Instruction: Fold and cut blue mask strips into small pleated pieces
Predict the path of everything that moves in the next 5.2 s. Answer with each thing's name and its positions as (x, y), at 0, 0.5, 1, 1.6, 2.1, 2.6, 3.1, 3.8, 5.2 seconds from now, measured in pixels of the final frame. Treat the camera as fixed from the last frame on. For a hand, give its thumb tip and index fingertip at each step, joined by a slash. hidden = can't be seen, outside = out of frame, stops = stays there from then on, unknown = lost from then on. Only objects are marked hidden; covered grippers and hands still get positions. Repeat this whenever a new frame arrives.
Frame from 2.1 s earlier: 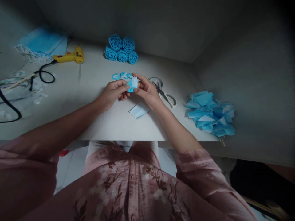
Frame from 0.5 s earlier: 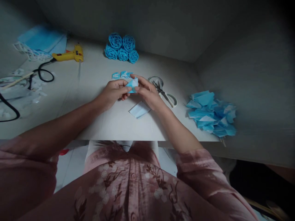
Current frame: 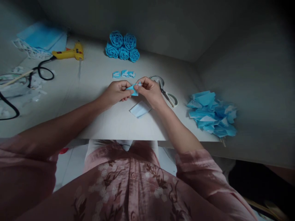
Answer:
folded blue mask piece: (133, 90) (132, 91) (132, 89) (132, 87) (130, 82) (130, 82) (131, 85) stops
left hand: (135, 94)/(130, 92) (135, 93)/(130, 92) (135, 90)/(129, 90) (135, 85)/(129, 89) (132, 82)/(126, 83) (133, 83)/(126, 83) (133, 85)/(129, 86) stops
right hand: (131, 85)/(136, 87) (133, 86)/(133, 88) (136, 87)/(130, 87) (138, 87)/(129, 86) (133, 84)/(136, 86) (136, 80)/(135, 81) (133, 85)/(137, 88) (132, 85)/(138, 89) (163, 83)/(160, 84)

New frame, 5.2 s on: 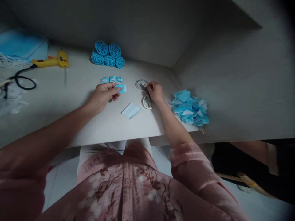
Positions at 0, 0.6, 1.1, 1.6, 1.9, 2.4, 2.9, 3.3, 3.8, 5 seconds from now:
folded blue mask piece: (121, 89) (124, 93) (124, 95) (124, 94) (121, 93) (124, 92) (123, 86) (124, 90) stops
left hand: (122, 90)/(119, 91) (127, 93)/(121, 96) (126, 95)/(120, 97) (126, 94)/(121, 96) (124, 92)/(118, 95) (126, 90)/(122, 96) (124, 90)/(118, 92) (125, 94)/(120, 94) (123, 93)/(119, 94) (125, 92)/(123, 95)
right hand: (149, 86)/(146, 87) (133, 90)/(129, 93) (132, 93)/(127, 94) (129, 95)/(125, 97) (131, 95)/(123, 92) (125, 92)/(120, 81) (125, 88)/(123, 77) (123, 84)/(121, 74) (148, 83)/(145, 82) (136, 81)/(134, 85)

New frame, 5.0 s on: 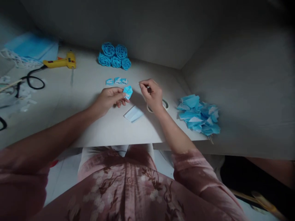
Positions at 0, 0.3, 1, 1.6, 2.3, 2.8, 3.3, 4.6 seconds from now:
folded blue mask piece: (128, 93) (128, 93) (128, 93) (128, 91) (129, 94) (130, 98) (128, 92) (134, 85)
left hand: (128, 95)/(126, 98) (129, 95)/(128, 98) (130, 94)/(126, 97) (129, 92)/(126, 95) (128, 98)/(124, 98) (131, 100)/(125, 101) (127, 95)/(122, 97) (110, 83)/(108, 76)
right hand: (141, 84)/(138, 87) (135, 93)/(131, 94) (133, 94)/(129, 95) (138, 87)/(134, 76) (129, 91)/(127, 81) (129, 90)/(127, 78) (129, 92)/(128, 78) (138, 84)/(138, 76)

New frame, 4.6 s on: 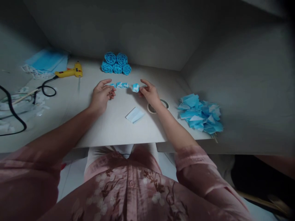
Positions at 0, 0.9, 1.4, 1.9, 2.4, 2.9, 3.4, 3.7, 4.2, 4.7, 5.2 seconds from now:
folded blue mask piece: (135, 88) (137, 90) (137, 90) (137, 90) (137, 90) (137, 90) (137, 90) (134, 89) (129, 85) (123, 82) (123, 85)
white-handled scissors: (158, 106) (158, 106) (158, 106) (158, 106) (155, 100) (168, 95) (165, 101) (162, 94) stops
white tape roll: (148, 90) (148, 90) (148, 90) (148, 90) (148, 90) (151, 92) (145, 80) (143, 96) (154, 74) (145, 84) (144, 88)
left hand: (112, 87)/(111, 81) (133, 105)/(126, 104) (134, 105)/(126, 107) (133, 101)/(125, 103) (138, 105)/(140, 105) (145, 97)/(145, 100) (138, 85)/(139, 84) (139, 95)/(141, 96) (141, 95)/(142, 93) (128, 86)/(128, 72) (131, 83)/(134, 83)
right hand: (139, 87)/(139, 80) (131, 104)/(130, 91) (127, 105)/(128, 93) (153, 97)/(153, 89) (153, 106)/(156, 96) (163, 99)/(169, 89) (159, 98)/(162, 85) (146, 100)/(144, 102) (156, 74)/(156, 76) (152, 79)/(151, 83) (153, 80)/(152, 87)

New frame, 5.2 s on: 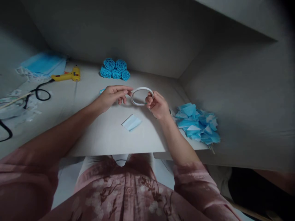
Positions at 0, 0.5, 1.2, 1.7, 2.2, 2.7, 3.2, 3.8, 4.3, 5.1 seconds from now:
white-handled scissors: (157, 108) (157, 108) (157, 108) (157, 108) (157, 108) (159, 108) (161, 100) (144, 105) (148, 99) (148, 104)
white tape roll: (142, 96) (146, 92) (147, 91) (145, 93) (140, 94) (135, 89) (131, 85) (133, 87) (137, 87) (140, 90)
left hand: (128, 90)/(132, 90) (118, 95)/(124, 93) (125, 87)/(126, 89) (137, 84)/(141, 90) (137, 95)/(136, 98) (129, 83)/(132, 90) (125, 77)/(129, 86) (130, 82)/(133, 91) (132, 92)/(131, 99) (127, 94)/(131, 96)
right hand: (151, 89)/(149, 95) (156, 86)/(153, 91) (157, 85)/(153, 90) (153, 87)/(151, 92) (155, 87)/(151, 88) (157, 109)/(160, 105) (159, 98)/(155, 90) (150, 101)/(133, 106) (152, 97)/(132, 103) (150, 101)/(132, 107)

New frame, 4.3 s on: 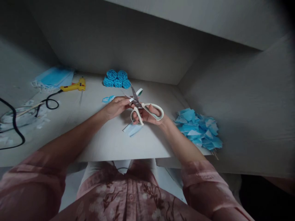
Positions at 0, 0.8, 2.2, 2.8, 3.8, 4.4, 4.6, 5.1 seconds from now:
white tape roll: (136, 95) (139, 98) (128, 93) (130, 97) (134, 99) (135, 96) (135, 97) (130, 94)
left hand: (132, 100)/(131, 106) (128, 102)/(131, 104) (123, 84)/(123, 95) (127, 89)/(128, 100) (130, 98)/(132, 105) (133, 100)/(128, 107) (133, 98)/(128, 105) (127, 91)/(124, 99)
right hand: (150, 104)/(132, 110) (148, 108)/(132, 114) (146, 110)/(132, 114) (147, 109)/(131, 112) (149, 106)/(134, 113) (148, 105)/(137, 112) (142, 109)/(134, 113) (148, 110)/(134, 111)

